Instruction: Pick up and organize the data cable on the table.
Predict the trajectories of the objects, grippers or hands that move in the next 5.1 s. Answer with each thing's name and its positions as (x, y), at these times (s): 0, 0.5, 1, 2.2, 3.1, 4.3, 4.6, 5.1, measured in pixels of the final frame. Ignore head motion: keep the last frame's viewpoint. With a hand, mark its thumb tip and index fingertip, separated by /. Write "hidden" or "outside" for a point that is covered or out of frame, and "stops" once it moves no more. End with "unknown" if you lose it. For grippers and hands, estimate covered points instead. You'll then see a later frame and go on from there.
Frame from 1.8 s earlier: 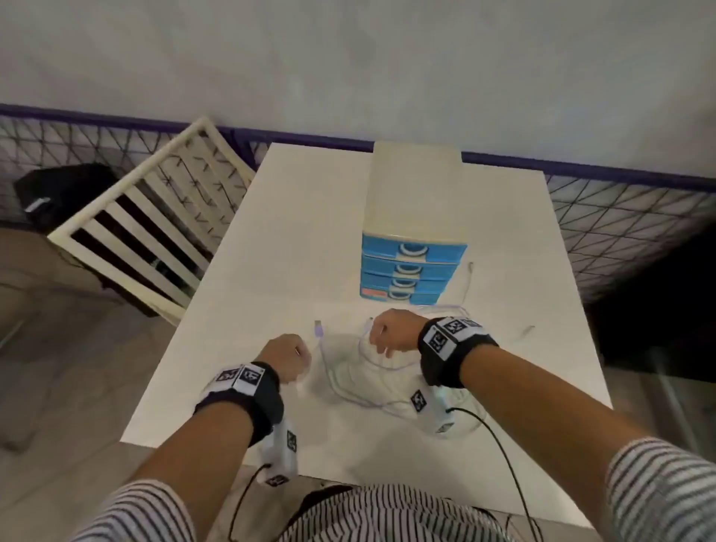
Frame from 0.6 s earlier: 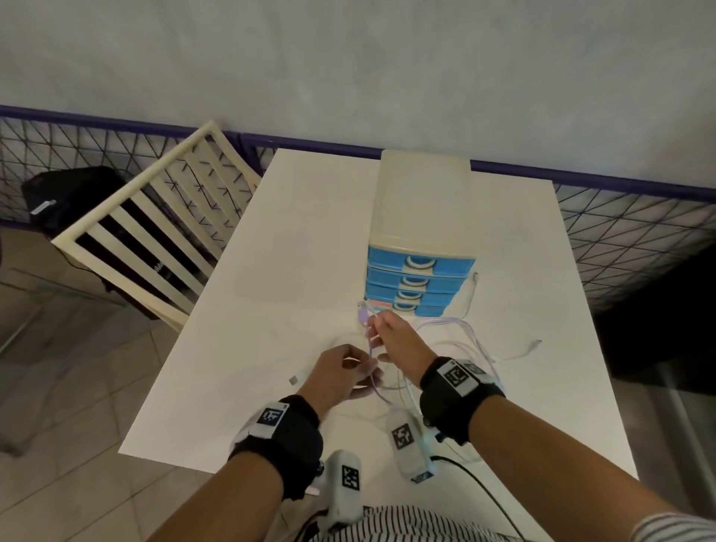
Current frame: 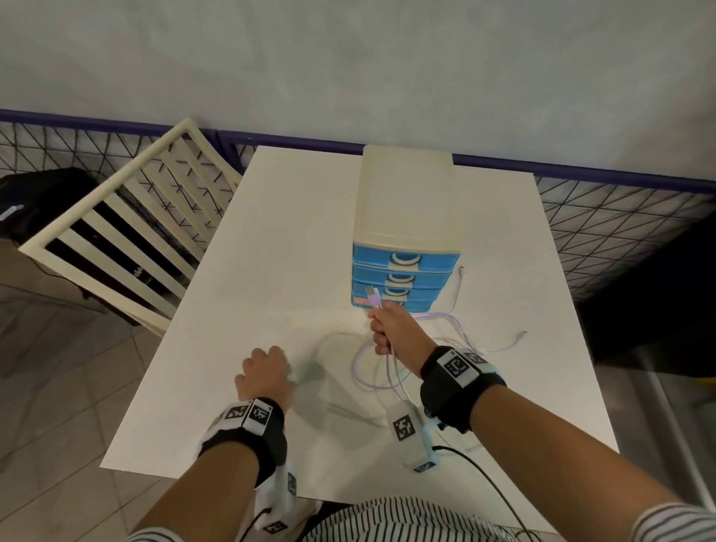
purple and white data cables: (386, 360) (378, 360) (377, 359) (396, 342) (402, 357) (393, 337) (384, 321) (376, 314)
left hand: (293, 380)/(280, 364) (320, 359)/(327, 358) (343, 298)/(340, 291) (363, 336)/(344, 369) (378, 347)/(371, 368) (386, 349)/(355, 355) (336, 338)/(312, 349) (268, 337)/(250, 345)
right hand: (376, 312)/(373, 317) (347, 311)/(351, 323) (352, 310)/(344, 326) (436, 264)/(431, 281) (453, 277)/(429, 293) (395, 327)/(402, 356) (422, 304)/(426, 332) (458, 284)/(459, 310)

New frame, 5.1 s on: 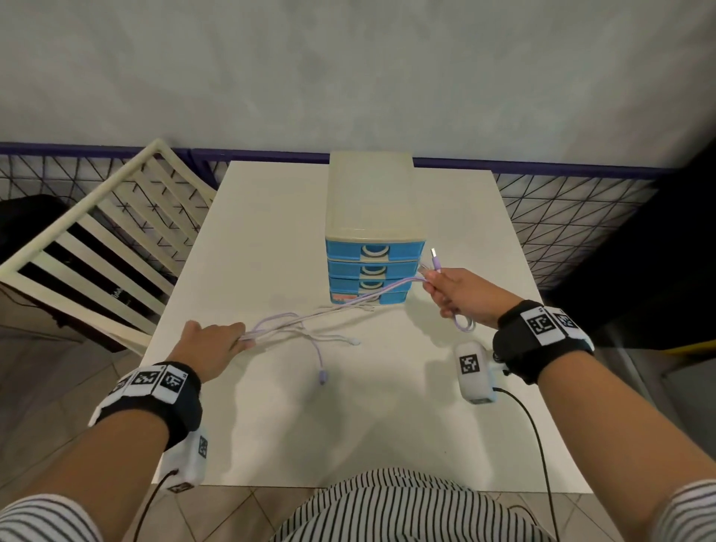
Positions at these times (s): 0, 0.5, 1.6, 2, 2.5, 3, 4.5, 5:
purple and white data cables: (352, 303) (384, 289) (390, 300) (402, 301) (383, 322) (389, 294) (402, 295) (390, 316)
left hand: (251, 336)/(234, 345) (366, 300)/(362, 323) (404, 332)/(395, 361) (367, 338)/(358, 348) (382, 332)/(352, 291) (352, 313)/(335, 334) (381, 331)/(361, 320) (392, 335)/(358, 273)
right hand: (423, 267)/(427, 290) (398, 271)/(402, 297) (391, 247)/(368, 269) (386, 255)/(377, 272) (355, 299)/(344, 320) (374, 288)/(380, 306) (375, 264)/(373, 277) (357, 311)/(347, 323)

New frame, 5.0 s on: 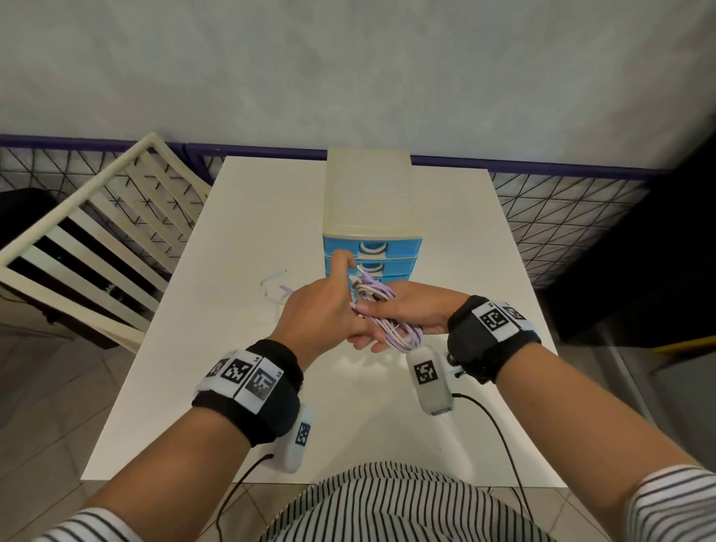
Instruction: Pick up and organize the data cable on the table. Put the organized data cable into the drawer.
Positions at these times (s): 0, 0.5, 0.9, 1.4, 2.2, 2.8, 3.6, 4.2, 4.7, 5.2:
purple and white data cables: (387, 313) (401, 290) (381, 307) (386, 268) (388, 295) (389, 300) (382, 299) (361, 302) (361, 301) (370, 272)
left hand: (389, 332)/(356, 270) (349, 289)/(340, 316) (375, 292)/(384, 291) (377, 298)/(382, 306) (342, 305)/(370, 316) (349, 313)/(379, 322) (337, 298)/(359, 252) (341, 303)/(345, 289) (357, 301)/(355, 296) (317, 250)/(339, 212)
right hand: (354, 308)/(344, 320) (377, 277)/(387, 286) (345, 264)/(339, 302) (372, 244)/(374, 250) (357, 272)/(357, 298) (363, 312)/(354, 301) (359, 307)/(355, 291) (348, 328)/(356, 294) (368, 302)/(367, 297) (393, 280)/(376, 262)

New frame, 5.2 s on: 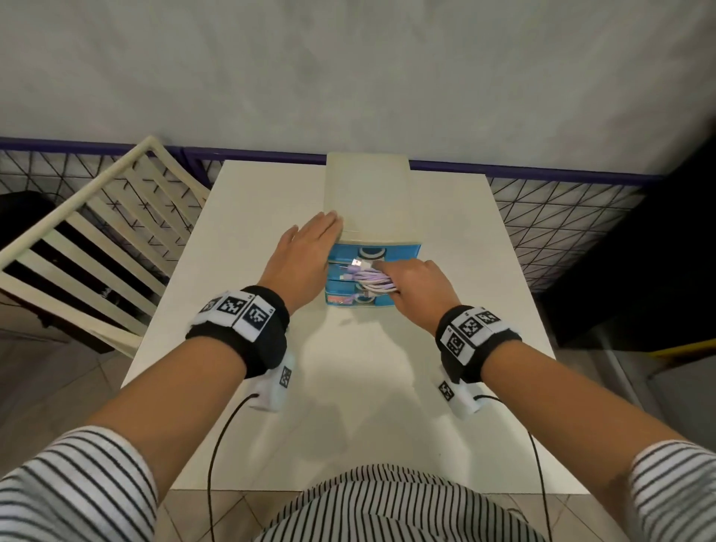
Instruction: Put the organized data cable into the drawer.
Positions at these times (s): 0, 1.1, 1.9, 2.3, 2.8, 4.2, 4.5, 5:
purple and white data cables: (369, 277) (382, 260) (367, 256) (367, 254) (364, 256) (368, 265) stops
blue plastic top drawer: (373, 253) (371, 270) (371, 277) stops
left hand: (317, 255)/(338, 218) (344, 270)/(338, 253) (349, 288)/(343, 246) (356, 303)/(342, 247) stops
right hand: (392, 285)/(375, 267) (387, 273)/(396, 284) (380, 273)/(378, 262) (356, 256)/(374, 269) (335, 261)/(388, 256) (389, 288)/(371, 290) (400, 309)/(374, 292) (389, 287)/(385, 286)

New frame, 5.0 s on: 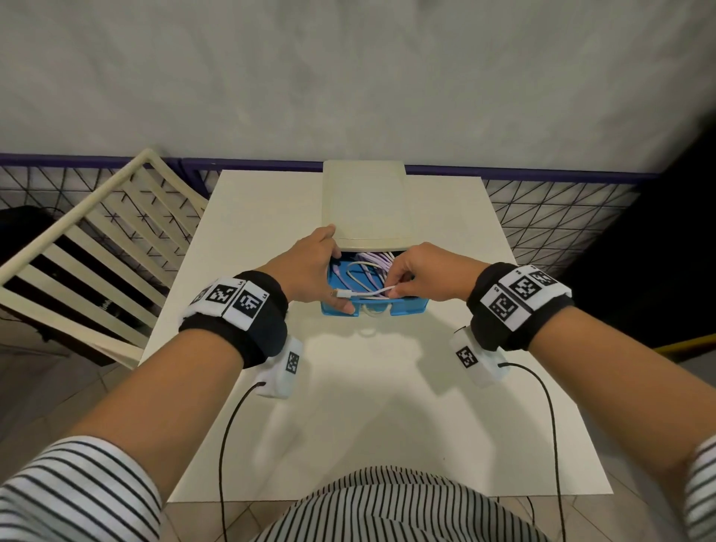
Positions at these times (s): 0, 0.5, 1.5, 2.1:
blue plastic top drawer: (374, 285) (374, 285) (369, 275) (370, 261)
left hand: (353, 308)/(340, 255) (354, 309)/(341, 254) (352, 290)/(337, 261) (322, 250)/(336, 244)
right hand: (388, 293)/(384, 292) (392, 285)/(396, 288) (385, 291)/(391, 284) (394, 255)/(386, 240)

